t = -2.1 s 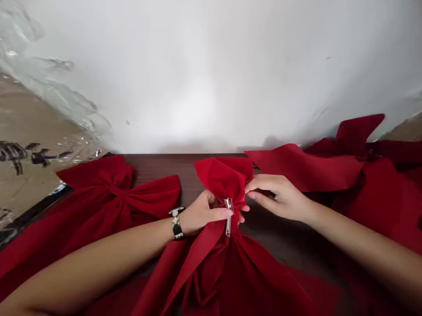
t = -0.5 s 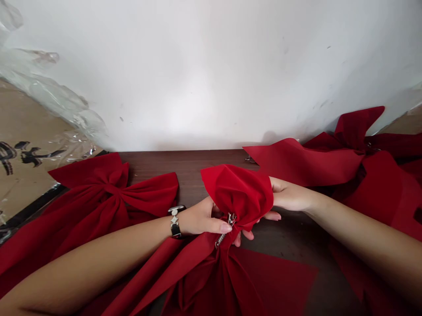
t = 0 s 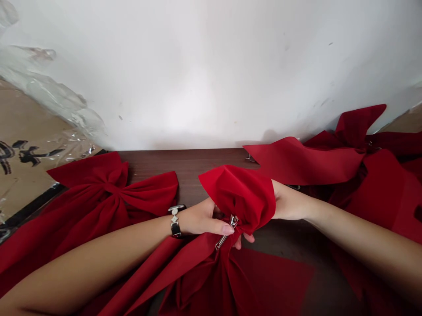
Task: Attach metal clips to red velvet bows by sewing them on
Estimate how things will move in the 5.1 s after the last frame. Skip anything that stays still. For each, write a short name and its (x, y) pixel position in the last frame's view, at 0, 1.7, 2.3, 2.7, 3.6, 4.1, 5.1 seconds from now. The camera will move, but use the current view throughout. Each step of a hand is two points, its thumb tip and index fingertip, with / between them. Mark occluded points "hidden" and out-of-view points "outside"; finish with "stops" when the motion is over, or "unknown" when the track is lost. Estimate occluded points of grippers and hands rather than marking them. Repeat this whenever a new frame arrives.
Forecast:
red velvet bow with metal clip: (226, 239) (230, 226) (229, 225) (230, 226) (228, 219) (228, 224) (228, 225)
left hand: (237, 234)/(252, 230) (236, 210)/(238, 196) (236, 208)/(238, 198) (238, 212)/(237, 200) (230, 199)/(224, 182) (222, 196)/(207, 185) (219, 180)/(214, 187)

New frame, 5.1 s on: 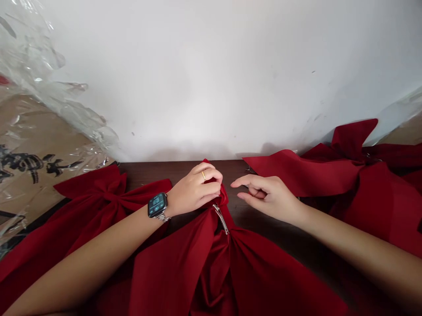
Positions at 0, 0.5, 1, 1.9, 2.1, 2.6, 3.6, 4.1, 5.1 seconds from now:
red velvet bow with metal clip: (228, 235) (232, 248) (238, 231) (243, 236) (244, 237) (244, 237) (241, 238) (244, 239) (248, 241)
left hand: (219, 190)/(215, 197) (226, 204)/(219, 217) (224, 197)/(233, 201) (238, 204)/(235, 198) (237, 204)/(236, 203) (238, 204)/(239, 207) (232, 205)/(239, 205) (232, 206)/(246, 208) (244, 208)/(244, 215)
right hand: (240, 196)/(231, 189) (246, 207)/(246, 213) unknown

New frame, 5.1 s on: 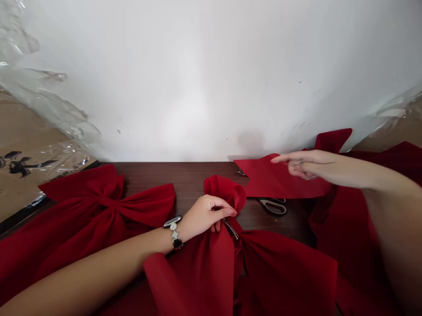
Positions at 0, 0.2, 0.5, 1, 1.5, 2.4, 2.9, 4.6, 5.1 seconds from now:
black-handled scissors: (269, 205) (269, 205) (269, 205) (269, 205) (269, 205) (269, 205) (269, 205) (308, 223) (271, 219)
sewing needle: hidden hidden (290, 161) (253, 177) (189, 179) hidden hidden (184, 214) (184, 214)
right hand: (290, 166)/(278, 164) (308, 151)/(300, 149) (301, 163)/(296, 164) (260, 178)/(258, 180) (194, 177)/(195, 182) (164, 203)/(169, 209) (244, 168)/(236, 171) (308, 231)/(319, 236) (269, 235)/(290, 231)

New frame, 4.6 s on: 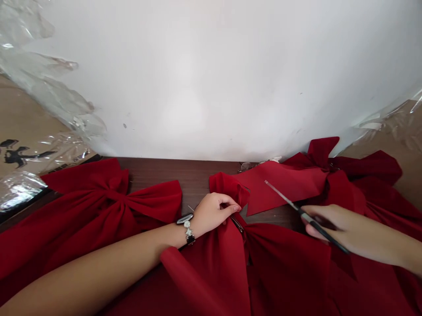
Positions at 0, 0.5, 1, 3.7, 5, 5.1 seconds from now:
black-handled scissors: (305, 216) (273, 213) hidden hidden (275, 194) (275, 194)
sewing needle: (191, 209) (191, 209) (191, 209) (180, 200) hidden hidden
right hand: (306, 222)/(313, 227) (272, 226)/(290, 223) unknown

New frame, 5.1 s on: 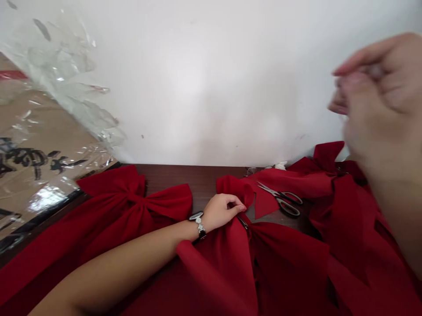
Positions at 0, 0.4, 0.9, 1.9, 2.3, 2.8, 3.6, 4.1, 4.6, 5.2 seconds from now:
red velvet bow with metal clip: (248, 239) (245, 237) (242, 239) (238, 228) (238, 223) (238, 219) (240, 228) (241, 228) (241, 226) (239, 223)
sewing needle: hidden hidden hidden hidden (240, 188) (233, 191) stops
left hand: (245, 207)/(245, 212) (244, 210)/(245, 207) (240, 210)/(247, 198) (236, 198)/(237, 203) (235, 194)/(235, 201) (236, 192)/(232, 200) (236, 193)/(232, 196) (234, 192)/(231, 195) (236, 193)/(230, 196) (233, 186)/(226, 191)

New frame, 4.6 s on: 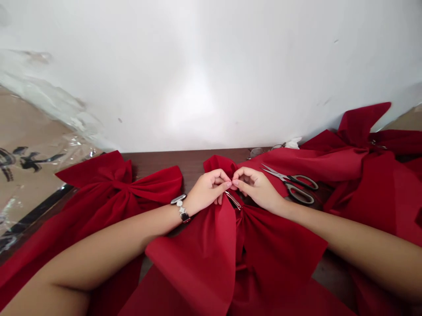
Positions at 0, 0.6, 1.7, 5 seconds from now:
sewing needle: (232, 183) (233, 180) (230, 186) (267, 168)
left hand: (234, 183)/(228, 186) (229, 176)/(223, 181) (233, 184)/(233, 189) (233, 186)/(231, 189)
right hand: (231, 181)/(234, 183) (235, 176)/(237, 181) (229, 187)/(236, 182) (265, 157)/(258, 157)

